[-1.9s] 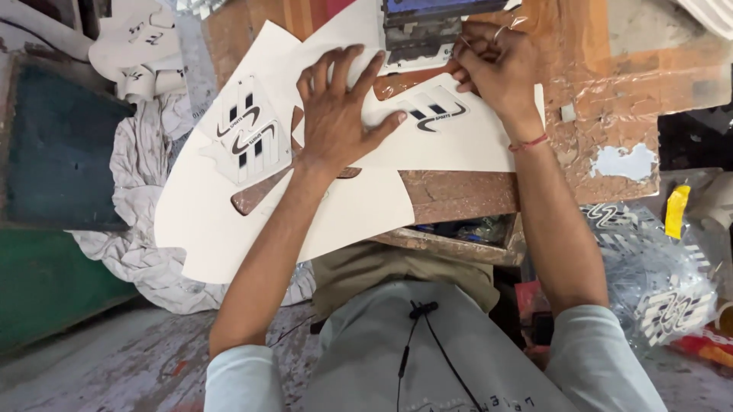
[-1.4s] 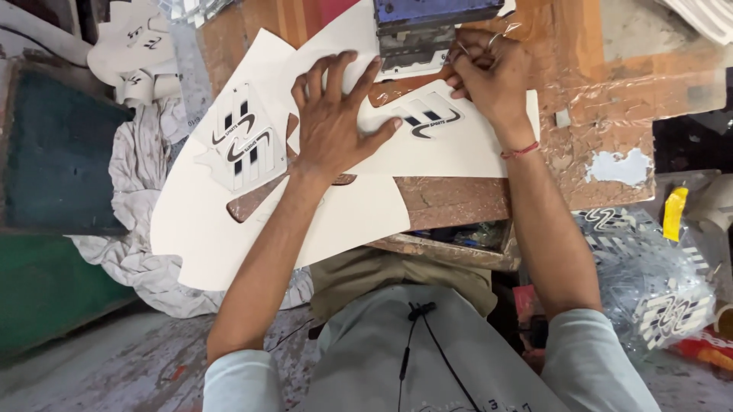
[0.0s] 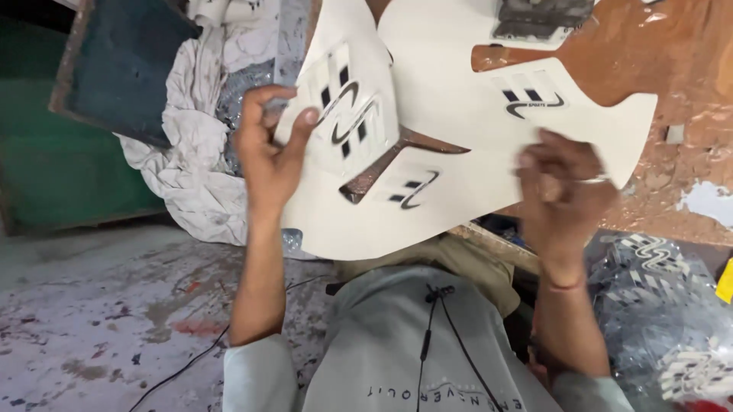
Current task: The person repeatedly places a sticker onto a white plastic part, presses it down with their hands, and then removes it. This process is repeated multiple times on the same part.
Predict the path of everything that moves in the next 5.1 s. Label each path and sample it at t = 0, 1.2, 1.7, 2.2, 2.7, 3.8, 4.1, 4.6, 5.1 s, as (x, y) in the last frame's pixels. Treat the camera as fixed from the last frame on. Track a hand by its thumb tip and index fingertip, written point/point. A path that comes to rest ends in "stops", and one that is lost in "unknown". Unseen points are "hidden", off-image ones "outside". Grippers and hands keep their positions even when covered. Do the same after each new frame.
white shoe upper panel: (338, 212) (308, 185) (306, 229) (107, 26) hidden hidden hidden hidden hidden
white shoe upper panel: (447, 80) (447, 80) (447, 80) (447, 80) (436, 78) (286, 159) (272, 149) (261, 150) (261, 150)
white shoe upper panel: hidden hidden hidden hidden hidden hidden (457, 142) (457, 87) (451, 77)
clear logo sticker sheet: (347, 112) (395, 207) (670, 126) (682, 140) (696, 155) outside stops
left hand: (313, 111)/(292, 94) (392, 219)/(389, 210) (272, 208)/(232, 174) (216, 75)/(197, 47) outside (436, 105)/(426, 22) (447, 74)/(450, 17) (482, 73)/outside (495, 49)/outside
right hand: (525, 153)/(539, 136) (393, 212)/(383, 160) (707, 153)/(727, 128) unknown

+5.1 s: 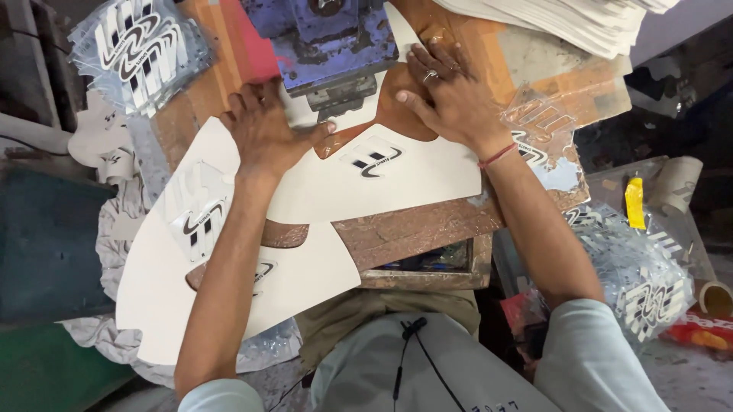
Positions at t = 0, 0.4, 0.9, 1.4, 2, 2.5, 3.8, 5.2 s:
white shoe upper panel: (170, 286) (170, 286) (170, 286) (170, 286) (170, 286) (170, 286) (177, 330) (201, 321)
white shoe upper panel: (307, 166) (296, 157) (295, 153) (293, 149) (300, 162) (303, 163) (295, 160) (300, 167)
clear logo sticker sheet: (536, 137) (558, 151) (294, 167) (313, 150) (345, 110) (343, 111) (351, 111) (351, 111)
clear logo sticker sheet: (199, 213) (199, 213) (199, 213) (199, 213) (199, 213) (199, 213) (182, 254) (298, 369)
left hand: (332, 130)/(275, 77) (328, 167)/(311, 127) (327, 180)/(313, 126) (328, 172)/(310, 128) (334, 171)/(300, 124) (338, 166)/(304, 121) (161, 247)/(139, 247) (175, 299)/(131, 279)
right hand: (401, 98)/(413, 56) (582, 175)/(596, 168) (345, 155)/(333, 145) (351, 132)/(345, 124) (376, 105)/(375, 94) (376, 103)/(376, 83) (423, 194)/(418, 180) (328, 364)/(302, 348)

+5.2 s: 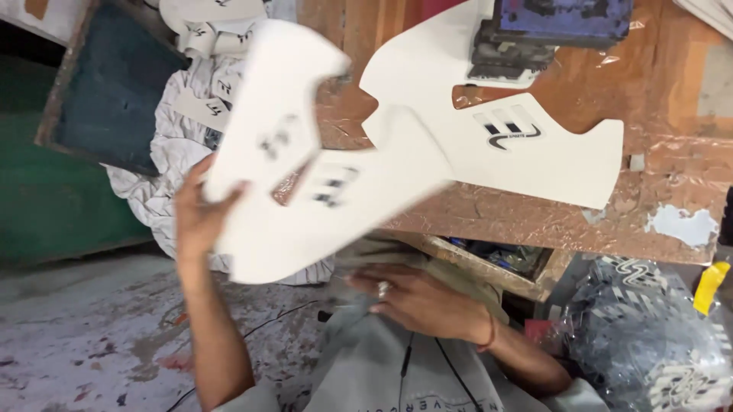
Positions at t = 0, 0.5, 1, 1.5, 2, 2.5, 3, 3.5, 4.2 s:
white shoe upper panel: (269, 217) (91, 48) hidden hidden hidden hidden hidden hidden hidden
white shoe upper panel: (429, 103) (412, 96) (417, 88) (429, 92) (335, 134) (292, 165) (265, 184) stops
white shoe upper panel: hidden hidden hidden hidden hidden hidden (432, 173) (430, 93) (423, 92)
clear logo sticker sheet: hidden hidden hidden (662, 174) (687, 174) (687, 174) (687, 174) (687, 174) (715, 205)
left hand: (243, 187)/(208, 150) (277, 9)/outside unknown
right hand: (378, 307)/(359, 282) (538, 184)/(542, 174) (536, 179)/(539, 165) (688, 196)/(702, 177) unknown

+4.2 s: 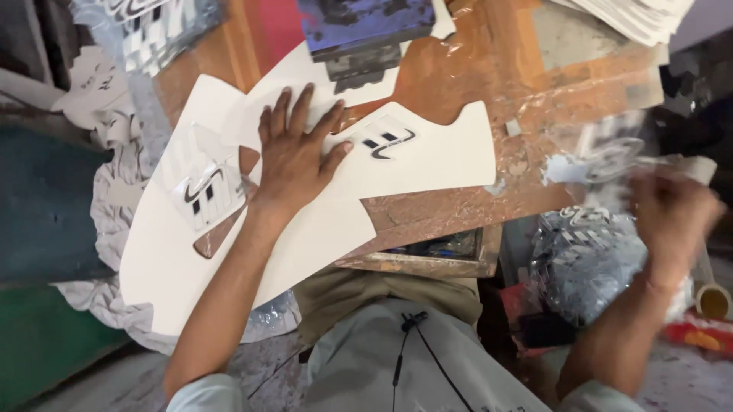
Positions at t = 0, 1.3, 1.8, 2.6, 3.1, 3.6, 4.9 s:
white shoe upper panel: (181, 269) (181, 269) (181, 269) (181, 269) (196, 308) (242, 279) outside
clear logo sticker sheet: (204, 181) (204, 181) (204, 181) (204, 181) (162, 246) (155, 268) hidden
clear logo sticker sheet: (607, 154) (367, 97) (367, 96) (369, 99) (354, 103) (324, 109) (324, 109)
left hand: (350, 145)/(340, 105) (358, 146)/(326, 95) (358, 144)/(328, 94) (358, 142)/(333, 92) (171, 214)/(143, 202) (250, 180)/(235, 146) (148, 59)/(104, 44)
right hand: (626, 178)/(630, 185) (396, 91)/(402, 68) (401, 87)/(400, 68) (407, 88)/(406, 66) (435, 179)/(435, 167) (267, 164)/(263, 156) (466, 187)/(468, 176)

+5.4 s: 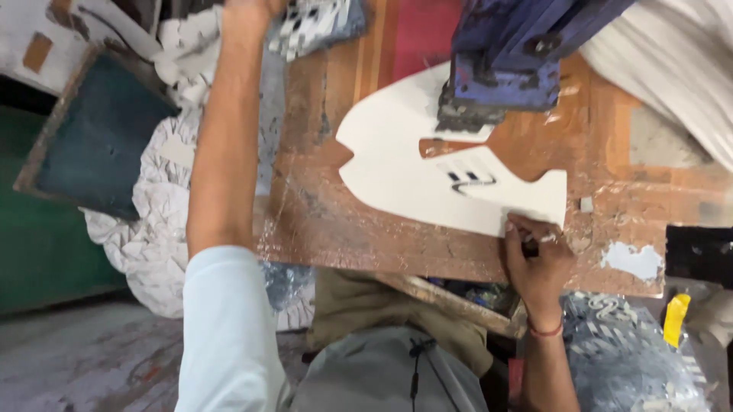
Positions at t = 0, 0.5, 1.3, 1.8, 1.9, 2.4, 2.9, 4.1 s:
white shoe upper panel: (396, 151) (397, 144) (354, 183) (264, 225) (255, 230) (260, 214) stops
white shoe upper panel: hidden hidden hidden hidden outside (447, 216) (442, 148) (414, 149)
clear logo sticker sheet: hidden (426, 227) (649, 234) (649, 234) (649, 234) (649, 234) (649, 234) (461, 119)
right hand: (513, 222)/(516, 217) (467, 228)/(474, 192) unknown

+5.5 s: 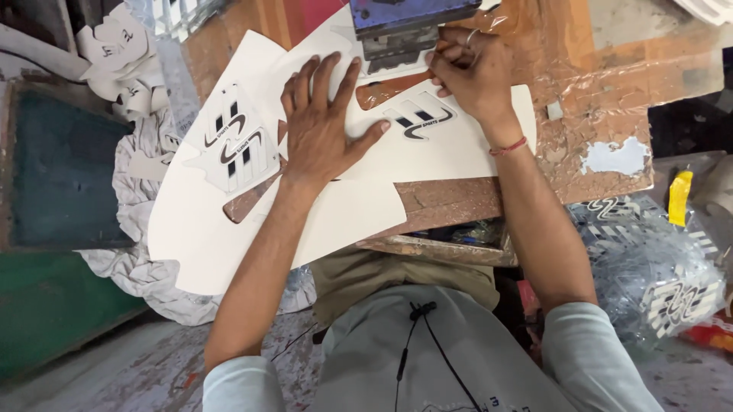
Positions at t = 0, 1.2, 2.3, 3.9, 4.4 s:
white shoe upper panel: (210, 231) (277, 257) (251, 251) (69, 90) (69, 90)
white shoe upper panel: (344, 112) (318, 123) (318, 123) (345, 117) (254, 230)
clear logo sticker sheet: (234, 142) (277, 165) (301, 300) (605, 119) (646, 120)
left hand: (390, 125)/(354, 64) (254, 165)/(227, 157) (299, 284)/(300, 278) (346, 20)/(322, 14) (237, 158)/(198, 145)
right hand: (430, 54)/(432, 43) (329, 164)/(312, 142) (314, 186)/(289, 145) (586, 120)/(591, 124) unknown

